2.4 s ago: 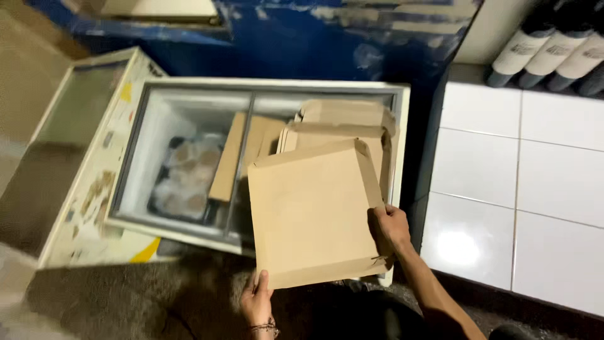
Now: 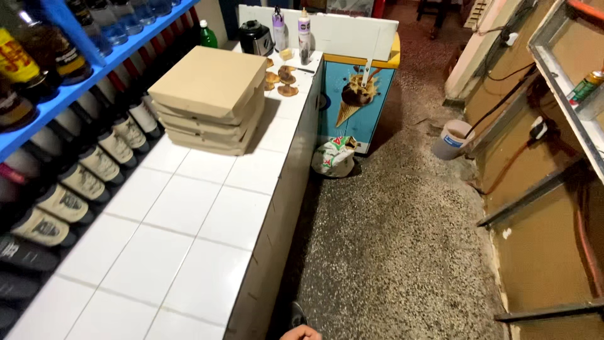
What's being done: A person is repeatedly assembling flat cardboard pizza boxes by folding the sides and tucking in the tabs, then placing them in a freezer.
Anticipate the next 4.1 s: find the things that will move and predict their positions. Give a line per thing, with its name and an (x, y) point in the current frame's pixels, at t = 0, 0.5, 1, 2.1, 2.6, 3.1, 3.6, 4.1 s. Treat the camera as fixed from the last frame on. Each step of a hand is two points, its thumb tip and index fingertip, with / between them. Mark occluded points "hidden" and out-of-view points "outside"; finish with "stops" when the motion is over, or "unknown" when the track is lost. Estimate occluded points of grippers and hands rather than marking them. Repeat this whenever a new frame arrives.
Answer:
brown cardboard pizza box lid: (210, 80) (210, 80) (210, 80) (223, 82) (211, 138) (170, 238) (148, 314) (116, 321)
brown cardboard pizza box base: hidden hidden hidden hidden hidden hidden (205, 330) (189, 339)

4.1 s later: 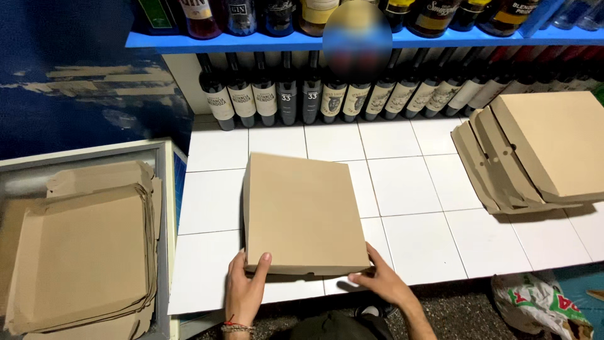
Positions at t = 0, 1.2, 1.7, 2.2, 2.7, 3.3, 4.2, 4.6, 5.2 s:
brown cardboard pizza box lid: (305, 212) (264, 217) (241, 210) stops
brown cardboard pizza box base: (307, 273) (389, 217) (382, 216) (383, 217) (382, 218) (384, 217) (379, 214) (394, 210) (402, 212)
left hand: (268, 254)/(244, 250) (306, 273)/(304, 272) (321, 267)/(323, 259) (324, 266)/(331, 257) (326, 262)/(323, 260) (346, 279)/(343, 274) (441, 264)/(431, 263) (449, 253)/(446, 259) (456, 258)/(453, 259)
right hand: (348, 277)/(367, 242) (369, 263)/(356, 279) (339, 268)/(337, 259) (334, 259)/(333, 261) (336, 258)/(337, 263) (361, 263)/(353, 259) (437, 273)/(435, 274) (443, 268)/(443, 284) (475, 269)/(476, 273)

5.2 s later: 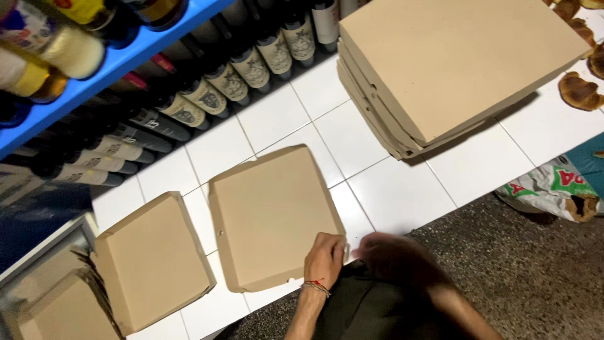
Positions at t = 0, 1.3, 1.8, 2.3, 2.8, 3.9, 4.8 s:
brown cardboard pizza box base: (276, 217) (262, 213) (259, 207) (261, 204) (251, 220) (270, 227) (273, 237)
left hand: (343, 244)/(345, 242) (290, 285)/(294, 278) (331, 247)/(324, 233) (329, 238)/(327, 233) (321, 238)/(320, 237) (323, 282)/(324, 283) (347, 195)/(342, 199)
right hand: (353, 257)/(361, 256) (332, 242)/(337, 239) (334, 239)/(329, 237) (326, 236)/(330, 231) (318, 245)/(320, 242) (336, 224)/(343, 218) (349, 207)/(349, 203)

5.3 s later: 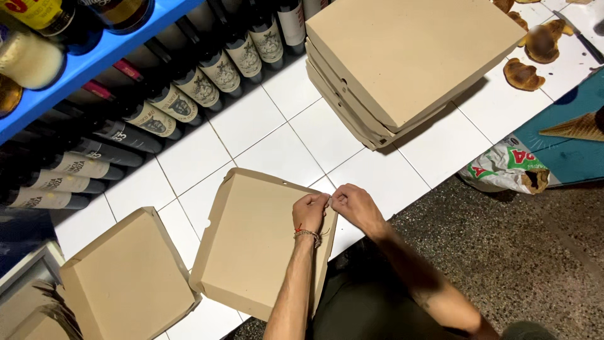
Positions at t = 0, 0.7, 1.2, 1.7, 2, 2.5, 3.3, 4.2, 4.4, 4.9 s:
brown cardboard pizza box base: (263, 244) (261, 202) (292, 219) (279, 232) (279, 235) (278, 235) (272, 236) (294, 255) (294, 268) outside
left hand: (328, 195)/(327, 198) (338, 207)/(337, 204) (349, 262)/(351, 258) (334, 189)/(331, 190) (322, 169)/(325, 177) (303, 191)/(289, 182) (232, 258)/(217, 249) (234, 320)/(237, 312) outside outside
right hand: (332, 200)/(335, 199) (341, 230)/(343, 226) (350, 169)/(359, 158) (345, 180)/(340, 175) (345, 181)/(342, 176) (341, 184)/(344, 176) (324, 255)/(339, 229) (363, 275)/(358, 262) (371, 282)/(359, 266) (294, 329)/(289, 315)

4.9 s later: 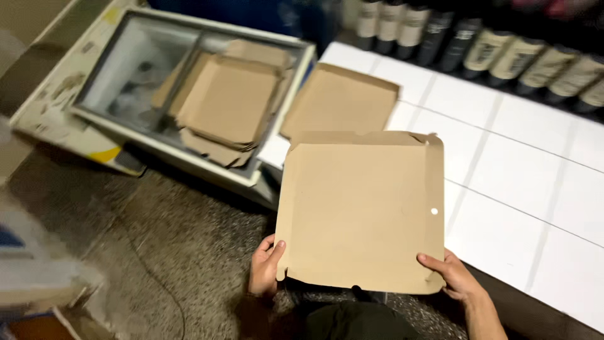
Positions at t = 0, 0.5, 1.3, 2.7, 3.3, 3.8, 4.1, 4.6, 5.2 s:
brown cardboard pizza box lid: (342, 107) (342, 107) (342, 107) (342, 107) (342, 107) (342, 107) (342, 107) (350, 119) (418, 148)
brown cardboard pizza box base: (361, 212) (224, 213) (177, 149) (234, 103) stops
left hand: (281, 244)/(283, 237) (162, 279)/(170, 270) (121, 190)/(127, 191) (184, 117)/(188, 109) (179, 131)/(185, 129) (197, 161)/(205, 162) (241, 157)/(248, 153) (297, 136)/(301, 134) (346, 156)/(359, 154)
right hand: (418, 258)/(413, 248) (268, 238)/(271, 231) (217, 180)/(223, 177) (247, 144)/(251, 143) (226, 141)/(244, 140) (238, 182)/(242, 180) (267, 211)/(270, 210) (316, 250)/(315, 247) (354, 181)/(363, 179)

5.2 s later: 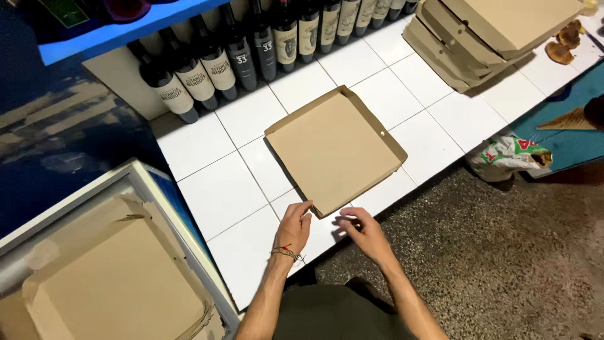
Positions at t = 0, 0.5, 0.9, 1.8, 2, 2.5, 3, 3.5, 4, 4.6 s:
brown cardboard pizza box lid: (335, 151) (330, 138) (317, 123) (306, 169) (297, 178) (295, 182) (294, 178) (284, 176) (278, 176) (271, 192)
left hand: (308, 216)/(311, 202) (319, 196)/(319, 198) (331, 174)/(330, 178) (266, 201)/(252, 195) (294, 205)/(289, 200) (336, 244)/(334, 240) (321, 246)/(329, 239) (302, 232)/(295, 223) (350, 187)/(345, 187) (337, 197)/(335, 202)
right hand: (340, 224)/(340, 214) (328, 207)/(334, 205) (344, 185)/(343, 182) (384, 175)/(362, 163) (368, 212)/(349, 188) (345, 236)/(349, 232) (358, 222)/(353, 221) (367, 168)/(353, 156) (354, 175)/(354, 172) (348, 192)/(348, 192)

